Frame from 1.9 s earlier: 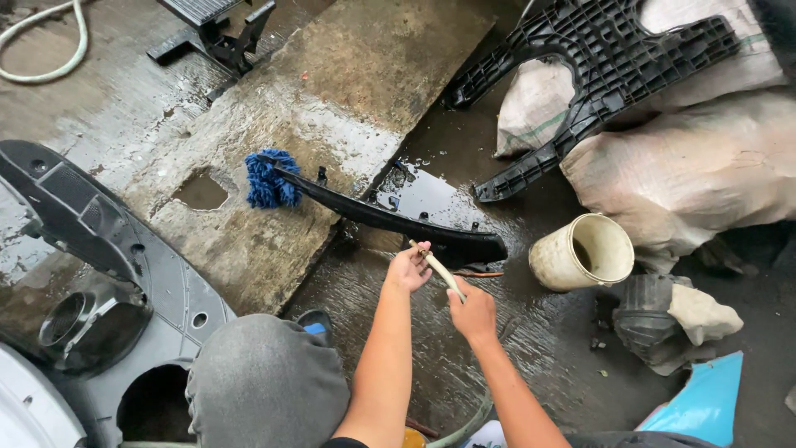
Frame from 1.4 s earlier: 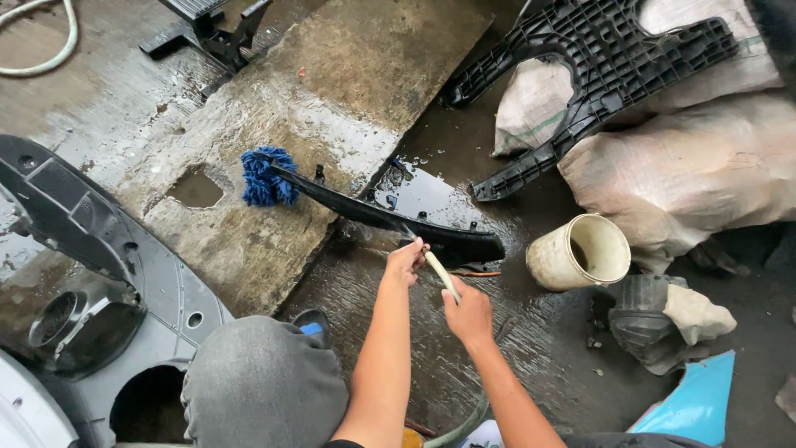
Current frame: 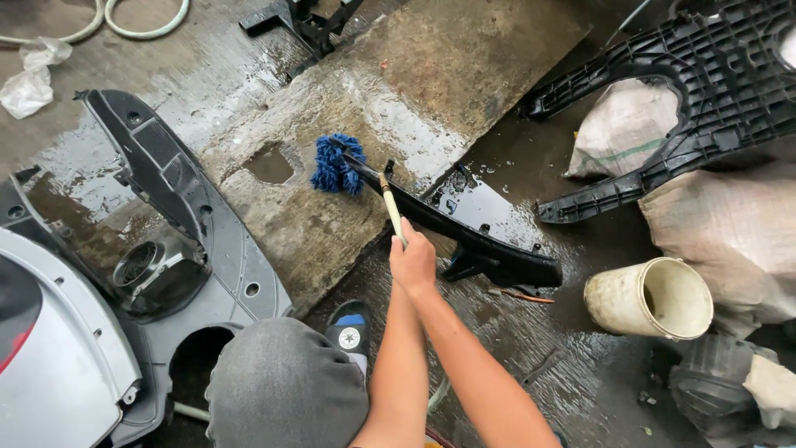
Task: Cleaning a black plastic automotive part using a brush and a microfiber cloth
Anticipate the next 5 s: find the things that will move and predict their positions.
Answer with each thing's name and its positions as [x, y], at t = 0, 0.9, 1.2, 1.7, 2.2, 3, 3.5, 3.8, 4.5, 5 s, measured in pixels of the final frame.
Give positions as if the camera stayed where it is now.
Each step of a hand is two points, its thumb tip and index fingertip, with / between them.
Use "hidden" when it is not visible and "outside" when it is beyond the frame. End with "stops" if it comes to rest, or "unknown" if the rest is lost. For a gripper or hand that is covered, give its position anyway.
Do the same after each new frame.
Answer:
long black plastic fairing panel: [448, 229] [450, 214] [460, 218] [461, 219] [469, 219] [460, 217] [455, 225] [457, 228] [449, 234] [446, 230]
pale hose with brass nozzle: [398, 229] [514, 297] [524, 295] [557, 308] [564, 322] [517, 315] [498, 290] [466, 275] [496, 288] [560, 318]
left hand: [417, 223]/[410, 222] [479, 232]/[478, 218] [480, 218]/[474, 213] [480, 223]/[470, 217] [478, 232]/[474, 214] [453, 251]/[467, 240] [455, 254]/[460, 243] [455, 251]/[456, 246] [458, 258]/[451, 251] [453, 264]/[444, 253]
right hand: [396, 241]/[403, 220] [508, 315]/[518, 297] [516, 314]/[529, 297] [549, 312]/[563, 304] [556, 325]/[569, 318] [517, 328]/[523, 313] [495, 303]/[502, 287] [464, 294]/[468, 276] [491, 304]/[499, 289] [555, 321]/[568, 316]

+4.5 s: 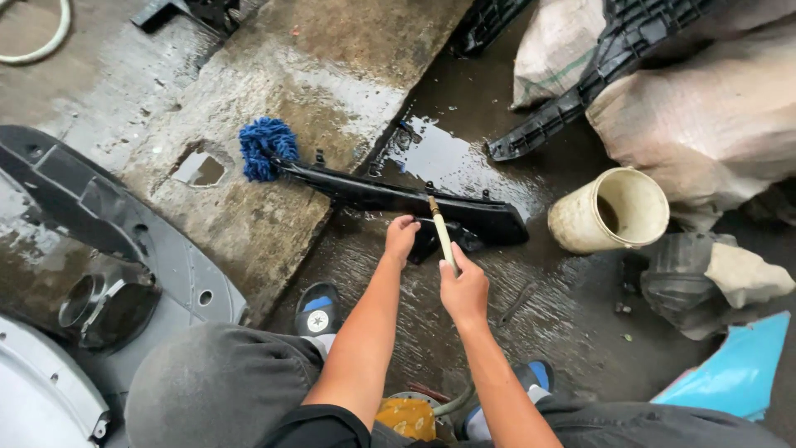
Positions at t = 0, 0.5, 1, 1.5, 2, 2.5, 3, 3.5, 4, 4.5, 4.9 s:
long black plastic fairing panel: [400, 200] [400, 197] [402, 198] [398, 208] [424, 213] stops
pale hose with brass nozzle: [446, 248] [524, 262] [472, 274] [462, 261] [436, 254] [399, 253] [440, 266] [466, 279] [447, 274] [434, 275] [449, 275]
left hand: [421, 222]/[414, 216] [417, 229]/[408, 219] [416, 235]/[408, 227] [411, 235]/[404, 233] [408, 205]/[411, 218] [375, 198]/[370, 212] [431, 216]/[421, 228] [460, 230]/[454, 240] [407, 241]/[411, 250] [387, 264]/[386, 278] [395, 205]/[396, 204]
right hand: [443, 266]/[451, 248] [521, 266]/[534, 257] [469, 282]/[474, 268] [461, 280]/[466, 261] [435, 271]/[439, 249] [407, 275]/[407, 250] [439, 288]/[446, 265] [463, 299]/[473, 277] [462, 293]/[462, 277] [444, 312]/[460, 283] [481, 264]/[483, 250]

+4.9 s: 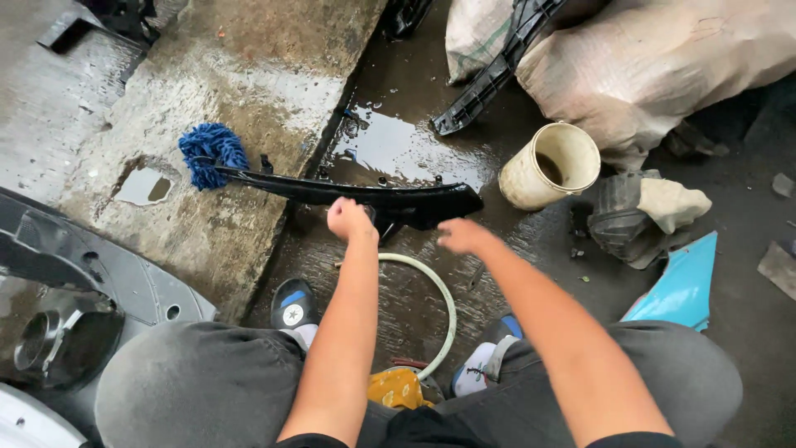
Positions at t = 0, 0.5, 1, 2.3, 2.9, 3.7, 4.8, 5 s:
long black plastic fairing panel: [358, 194] [358, 194] [380, 197] [357, 169] [356, 178] [352, 182] [362, 174] [364, 174]
small grey cloth: hidden hidden hidden hidden hidden [544, 209] [533, 155] [455, 144]
left hand: [345, 200]/[344, 199] [414, 87]/[405, 75] [364, 205]/[366, 187] [353, 182]/[338, 159] [347, 190]/[339, 164] [345, 194]/[338, 170] [356, 191]/[355, 159] [353, 198]/[353, 162]
right hand: [439, 243]/[440, 230] [518, 148]/[507, 130] [476, 205]/[476, 202] [534, 177]/[527, 181] [516, 186]/[525, 168] [526, 195]/[528, 208] [548, 156]/[533, 157] [469, 149]/[459, 148]

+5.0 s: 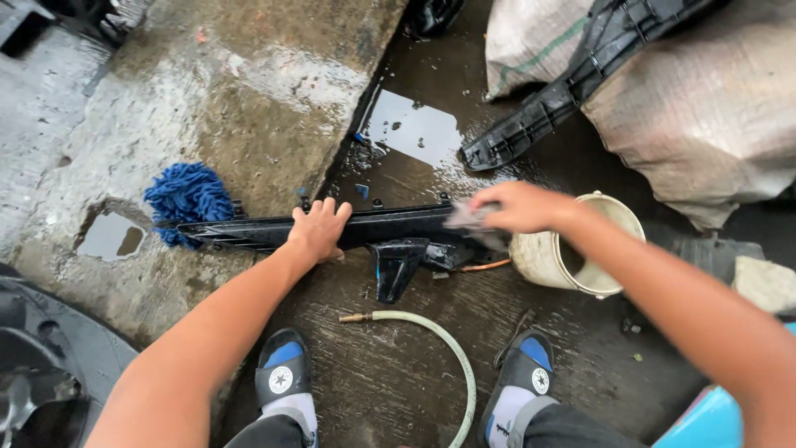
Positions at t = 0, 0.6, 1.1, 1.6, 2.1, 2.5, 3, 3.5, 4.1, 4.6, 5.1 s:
small grey cloth: [470, 218] [388, 211] [393, 211] [482, 202] [451, 199] [474, 223] [421, 238] [387, 231] [364, 244] [368, 286] [393, 239]
left hand: [340, 258]/[341, 213] [337, 249]/[337, 209] [336, 248]/[336, 207] [336, 247]/[333, 211] [335, 246]/[334, 208] [336, 246]/[334, 207] [338, 245]/[332, 204] [342, 222]/[338, 204] stops
right hand: [489, 229]/[475, 221] [394, 218]/[385, 208] [394, 210]/[389, 205] [476, 209]/[481, 197] [449, 209]/[454, 193] [464, 238]/[474, 217] [419, 251]/[416, 246] [386, 235]/[383, 229] [368, 248]/[366, 250] [369, 293]/[369, 294] [397, 247]/[394, 242]

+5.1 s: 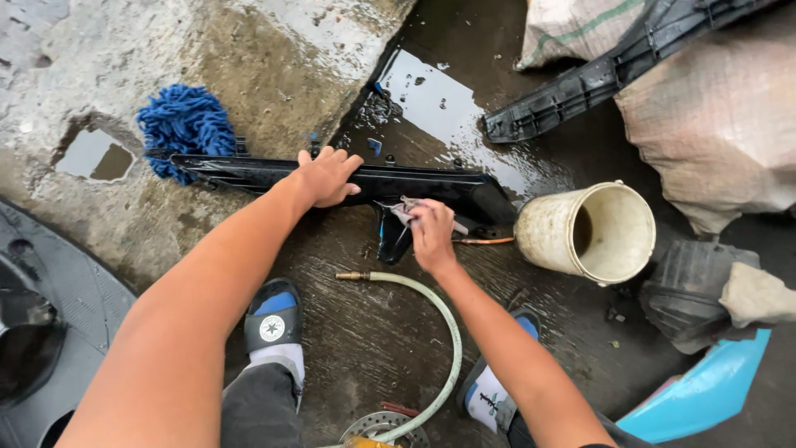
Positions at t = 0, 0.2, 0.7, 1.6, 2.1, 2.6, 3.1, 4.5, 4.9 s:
long black plastic fairing panel: [363, 183] [362, 180] [347, 181] [332, 185] [326, 182] [327, 182] [323, 180] [339, 174] [341, 174]
small grey cloth: [408, 210] [458, 215] [457, 184] [302, 181] [360, 171] [297, 174] [304, 172] [184, 170] [214, 184]
left hand: [356, 189]/[353, 166] [356, 188]/[355, 161] [278, 210]/[271, 144] [262, 199]/[263, 164] [265, 199]/[246, 155] [263, 201]/[238, 164] [261, 199]/[241, 160] [208, 177]/[201, 166] [205, 178]/[204, 162]
right hand: [412, 220]/[409, 214] [458, 220]/[465, 208] [458, 211]/[464, 168] [312, 208]/[302, 176] [357, 191]/[364, 164] [302, 196]/[302, 166] [304, 189]/[308, 162] [346, 187]/[344, 161] [346, 188]/[343, 160]

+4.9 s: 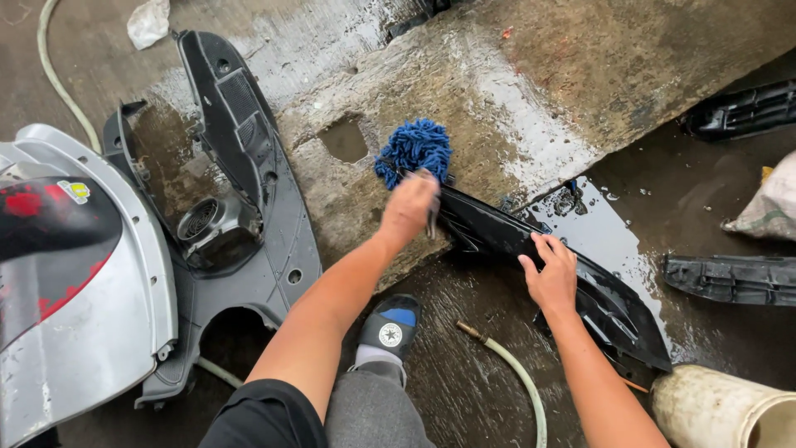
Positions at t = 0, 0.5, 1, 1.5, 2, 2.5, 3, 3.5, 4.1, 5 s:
long black plastic fairing panel: [525, 244] [526, 241] [528, 242] [528, 243] [529, 244] [530, 243] [529, 238] [538, 249] [549, 245] [514, 233]
small grey cloth: [430, 199] [456, 221] [464, 227] [473, 217] [509, 243] [439, 174] [490, 202] [511, 213] [526, 210] [550, 234]
left hand: [428, 191]/[435, 180] [461, 235]/[461, 229] [470, 240]/[468, 231] [464, 207]/[478, 198] [509, 257]/[511, 220] [427, 175]/[426, 161] [482, 211]/[487, 197] [490, 225]/[513, 217] [516, 229]/[528, 204] [475, 238]/[490, 209]
right hand: [522, 257]/[533, 234] [522, 255]/[533, 233] [521, 255]/[534, 233] [522, 256]/[533, 232] [519, 257]/[531, 233] [518, 255]/[530, 232] [520, 253]/[532, 230] [531, 260]/[540, 239] [520, 239]/[523, 209] [531, 245]/[540, 235]

